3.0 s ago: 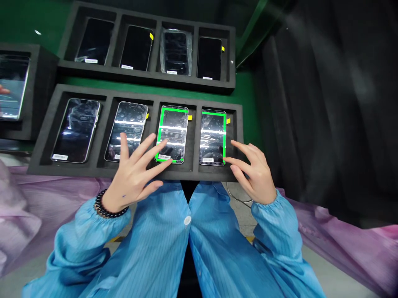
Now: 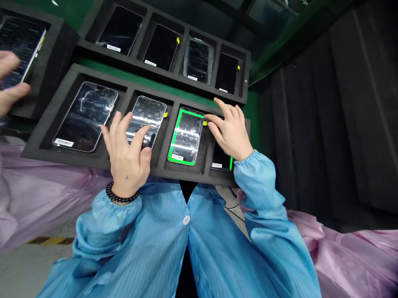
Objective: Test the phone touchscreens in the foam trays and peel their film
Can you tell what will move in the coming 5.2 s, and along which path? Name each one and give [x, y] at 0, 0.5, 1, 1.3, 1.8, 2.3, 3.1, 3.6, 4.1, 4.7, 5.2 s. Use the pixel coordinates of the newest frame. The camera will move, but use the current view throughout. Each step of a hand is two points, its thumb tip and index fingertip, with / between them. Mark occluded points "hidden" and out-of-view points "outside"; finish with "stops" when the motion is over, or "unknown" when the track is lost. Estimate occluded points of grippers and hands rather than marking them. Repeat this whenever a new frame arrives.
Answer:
right hand: [208, 123]/[204, 119] [203, 134]/[199, 132] [199, 163]/[194, 159] [197, 176]/[192, 174] [234, 130]/[226, 126] [219, 134]/[214, 129] [216, 179]/[210, 178] [217, 176]/[208, 171] [218, 175]/[209, 170] [224, 174]/[214, 169] [235, 175]/[226, 172]

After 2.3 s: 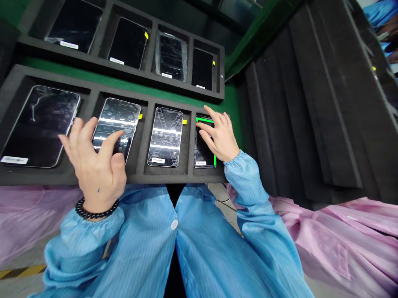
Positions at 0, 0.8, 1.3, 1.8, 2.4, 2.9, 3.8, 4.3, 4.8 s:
right hand: [200, 131]/[195, 126] [200, 176]/[195, 176] [201, 174]/[193, 169] [202, 172]/[194, 167] [207, 171]/[198, 167] [220, 169]/[211, 168] [228, 170]/[219, 170] [222, 145]/[215, 139] [218, 127]/[213, 123]

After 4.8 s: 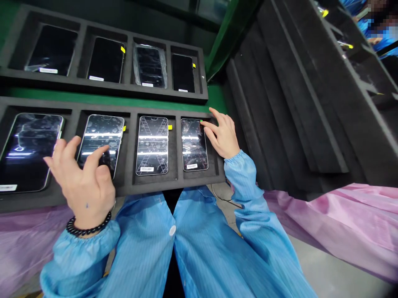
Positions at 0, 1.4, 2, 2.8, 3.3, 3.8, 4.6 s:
left hand: [106, 166]/[109, 143] [103, 167]/[108, 143] [104, 167]/[109, 142] [103, 167]/[109, 142] [104, 167]/[111, 143] [114, 61]/[111, 58] [119, 76]/[130, 85]
right hand: [204, 127]/[199, 124] [193, 175]/[185, 175] [185, 126]/[181, 121] [199, 152]/[193, 146] [209, 171]/[202, 163] [213, 172]/[205, 166] [171, 124]/[167, 121]

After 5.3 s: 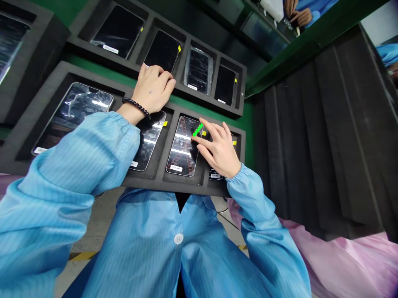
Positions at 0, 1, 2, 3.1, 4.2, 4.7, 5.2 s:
left hand: [174, 79]/[176, 84] [175, 80]/[179, 85] [175, 80]/[180, 82] [173, 80]/[173, 80] [174, 77]/[169, 79] [176, 93]/[167, 84] [195, 134]/[203, 117]
right hand: [197, 145]/[191, 140] [171, 183]/[167, 175] [185, 126]/[182, 123] [193, 166]/[187, 158] unknown

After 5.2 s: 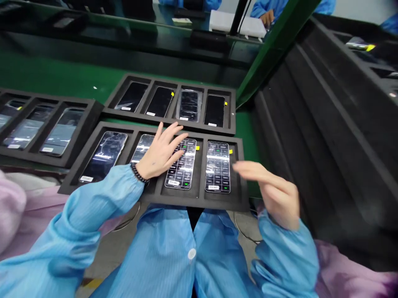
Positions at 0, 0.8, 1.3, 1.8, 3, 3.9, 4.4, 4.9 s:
left hand: [183, 149]/[189, 134] [184, 156]/[197, 147] [152, 177]/[170, 146] [154, 210]/[167, 184] [166, 204]/[171, 175] stops
right hand: [248, 176]/[230, 167] [228, 161]/[228, 149] [233, 175]/[229, 160] [221, 193]/[214, 191] [212, 195]/[210, 180] [213, 195]/[210, 178] [213, 196]/[208, 183] [214, 195]/[209, 179]

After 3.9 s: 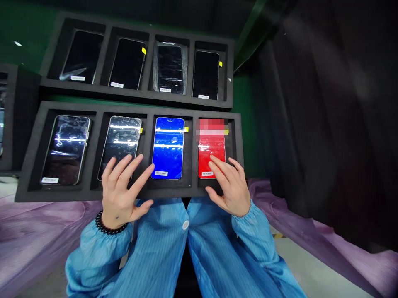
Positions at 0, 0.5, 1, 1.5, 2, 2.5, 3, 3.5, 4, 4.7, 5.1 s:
smartphone with white barcode label: [211, 149] [211, 149] [211, 149] [211, 149] [211, 149] [211, 149] [211, 149] [211, 149] [211, 149] [215, 145] [188, 195]
clear screen film with yellow tab: [211, 149] [211, 149] [211, 149] [211, 149] [211, 149] [211, 149] [211, 149] [211, 149] [211, 149] [215, 145] [188, 195]
left hand: [153, 199]/[153, 167] [153, 200]/[153, 167] [152, 198]/[154, 168] [152, 199]/[154, 168] [154, 197]/[156, 170] [156, 199]/[156, 170] [152, 200]/[158, 176] [151, 201]/[155, 172] [159, 167]/[169, 143] [166, 158]/[167, 132] [174, 191]/[180, 162]
right hand: [207, 184]/[204, 165] [208, 183]/[202, 170] [209, 183]/[203, 167] [210, 182]/[204, 164] [210, 182]/[205, 167] [210, 184]/[202, 172] [210, 186]/[206, 169] [209, 185]/[209, 166] [229, 141]/[223, 133] [228, 110]/[219, 116] [215, 159]/[194, 159]

